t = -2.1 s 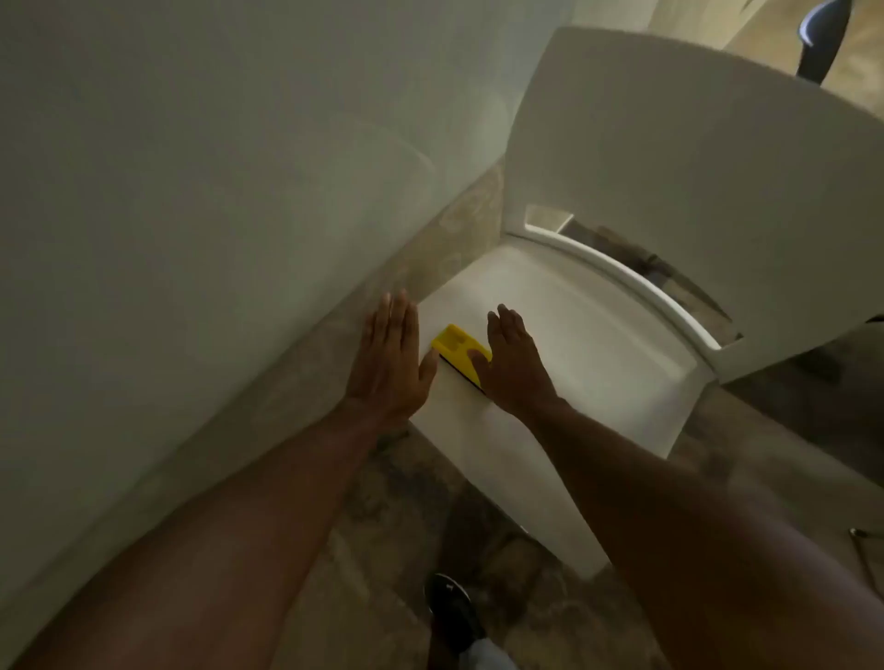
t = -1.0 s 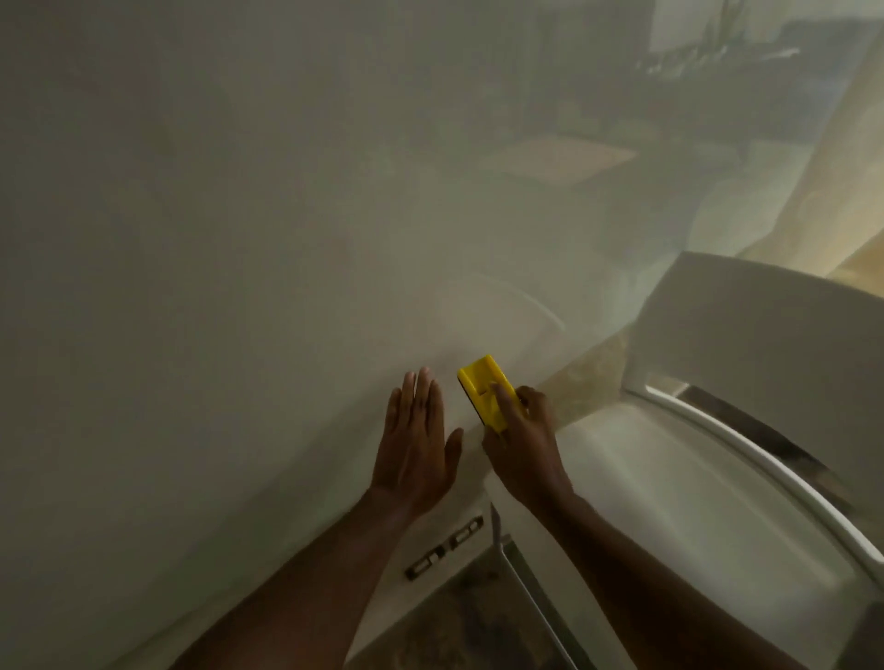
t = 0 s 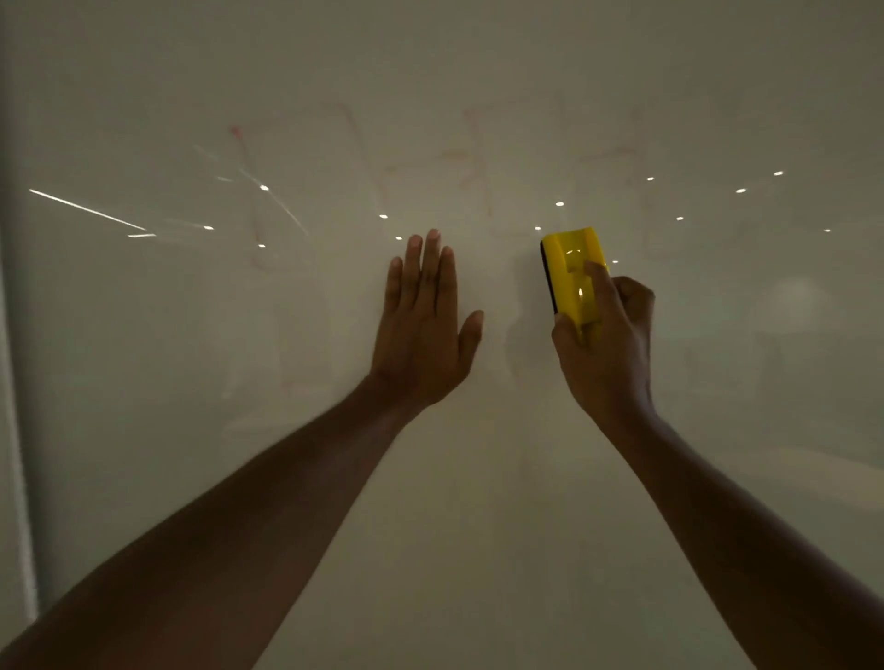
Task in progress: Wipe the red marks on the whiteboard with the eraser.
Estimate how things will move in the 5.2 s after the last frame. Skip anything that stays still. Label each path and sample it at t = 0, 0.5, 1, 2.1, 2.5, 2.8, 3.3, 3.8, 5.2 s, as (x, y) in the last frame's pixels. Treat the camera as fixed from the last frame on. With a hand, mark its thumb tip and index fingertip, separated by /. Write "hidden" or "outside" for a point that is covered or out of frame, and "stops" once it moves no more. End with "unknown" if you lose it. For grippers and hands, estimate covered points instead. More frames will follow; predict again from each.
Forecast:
yellow whiteboard eraser: (577, 280) (472, 213) (284, 272) (251, 149) (184, 173) (328, 116) (472, 139) (592, 188) (781, 125)
left hand: (473, 307)/(439, 247) (278, 264)/(238, 214) (215, 279)/(200, 242) (208, 287)/(188, 250) (206, 286)/(189, 251) (211, 289)/(194, 254) (281, 257)/(264, 224) (353, 226)/(335, 195) (499, 213)/(469, 184)
right hand: (563, 324)/(594, 263) (465, 255)/(481, 198) (318, 307)/(285, 263) (281, 190)/(250, 136) (218, 215)/(176, 165) (342, 166)/(333, 102) (468, 185)/(480, 124) (572, 226)/(604, 174) (754, 152)/(803, 111)

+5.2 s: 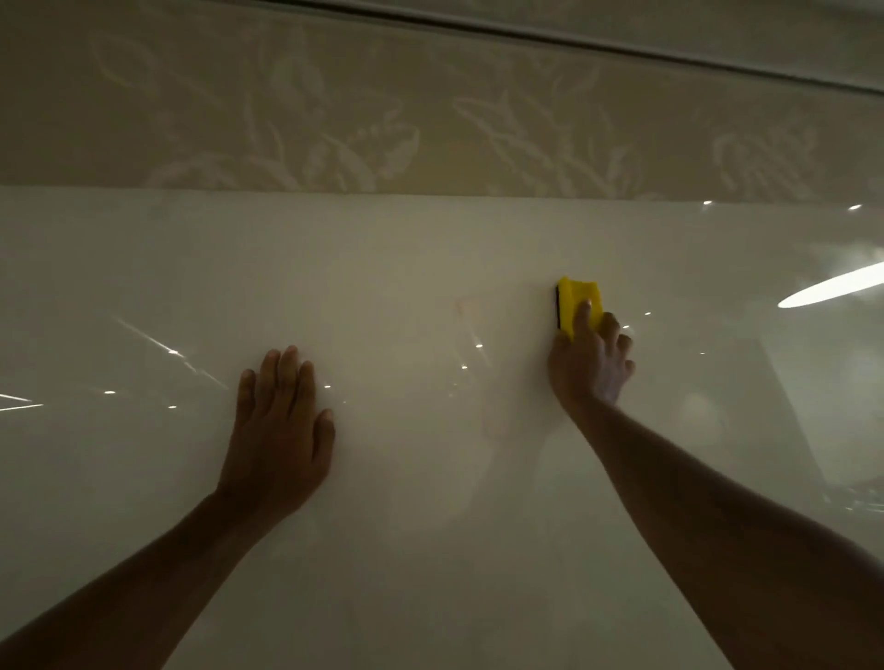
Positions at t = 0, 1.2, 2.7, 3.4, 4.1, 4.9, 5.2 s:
yellow whiteboard eraser: (580, 314) (548, 423) (573, 490) (459, 576) outside outside (399, 646)
left hand: (324, 411)/(300, 379) (384, 435)/(356, 393) (306, 470)/(290, 417) (7, 585)/(29, 511) outside outside outside
right hand: (566, 335)/(594, 302) (555, 464)/(555, 421) (558, 533)/(581, 485) (433, 620)/(469, 567) outside outside outside/(412, 640)

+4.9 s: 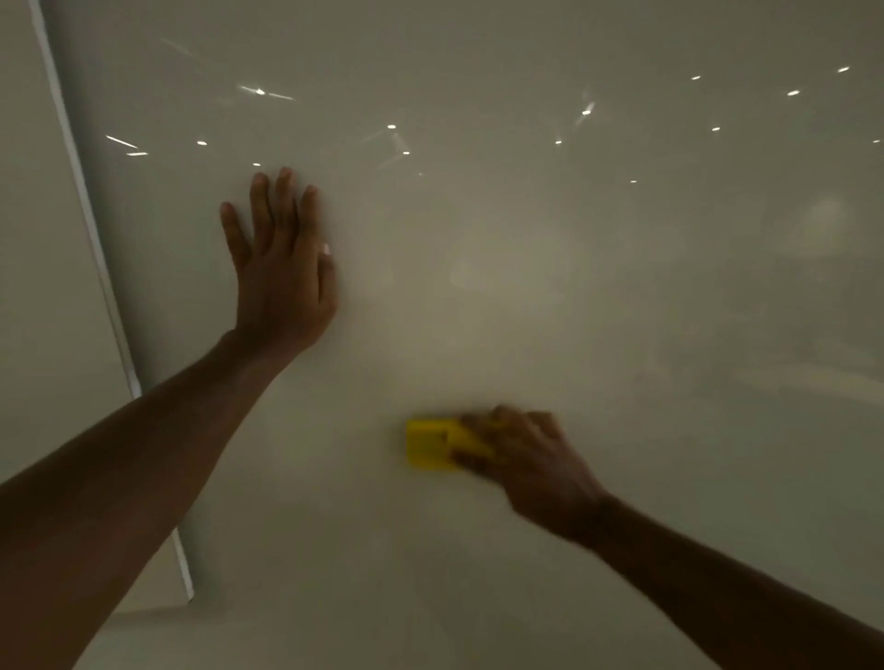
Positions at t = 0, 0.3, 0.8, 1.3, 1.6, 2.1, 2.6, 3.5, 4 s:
yellow whiteboard eraser: (450, 443) (692, 294) (758, 334) (649, 409) outside outside (810, 407) (703, 474) (674, 433)
left hand: (317, 243)/(302, 186) (399, 273)/(377, 218) (477, 271)/(462, 214) (602, 257)/(596, 201) (641, 253)/(634, 200) (625, 267)/(620, 208) (616, 308)/(610, 250) (472, 333)/(458, 278) (407, 330)/(387, 277)
right hand: (495, 463)/(451, 445) (663, 339)/(703, 292) (739, 376)/(766, 333) (679, 435)/(658, 409) (872, 359)/outside outside (840, 439)/(824, 411) (705, 512)/(709, 483) (637, 467)/(678, 434)

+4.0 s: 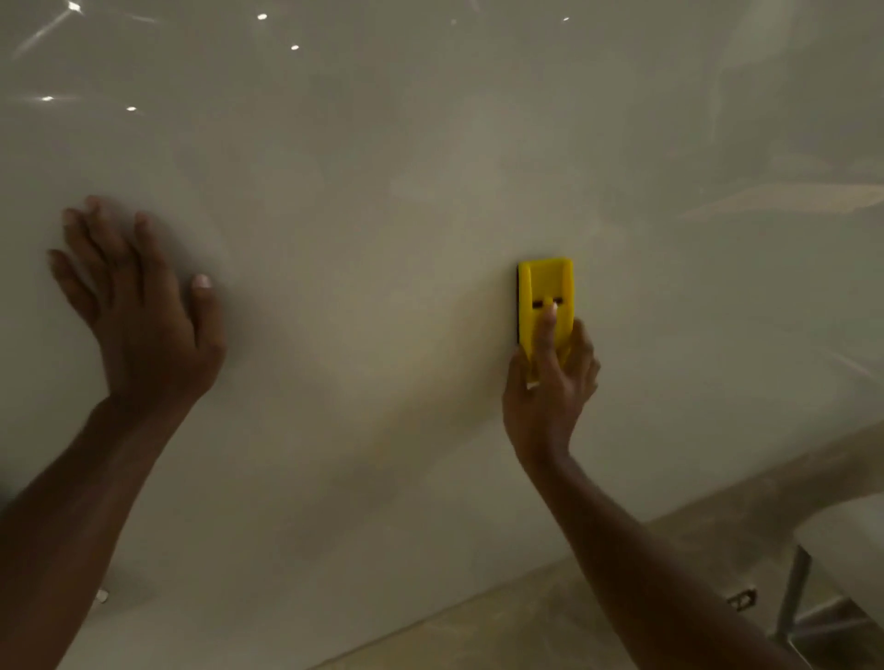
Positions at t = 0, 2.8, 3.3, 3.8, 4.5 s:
yellow whiteboard eraser: (546, 308) hidden hidden outside (238, 441)

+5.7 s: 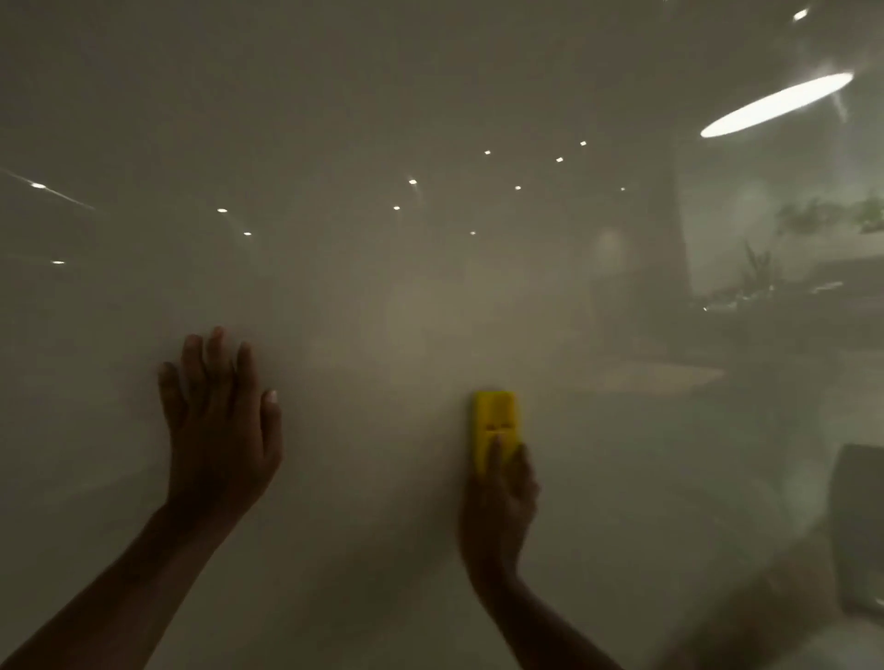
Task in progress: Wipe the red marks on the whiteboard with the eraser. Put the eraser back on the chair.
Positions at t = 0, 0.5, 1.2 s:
yellow whiteboard eraser: (496, 432) (617, 461) (845, 663)
left hand: (263, 391)/(239, 350) (430, 387)/(408, 346) (727, 616)/(689, 574)
right hand: (478, 472)/(494, 433) (618, 505)/(628, 464) outside/(852, 666)

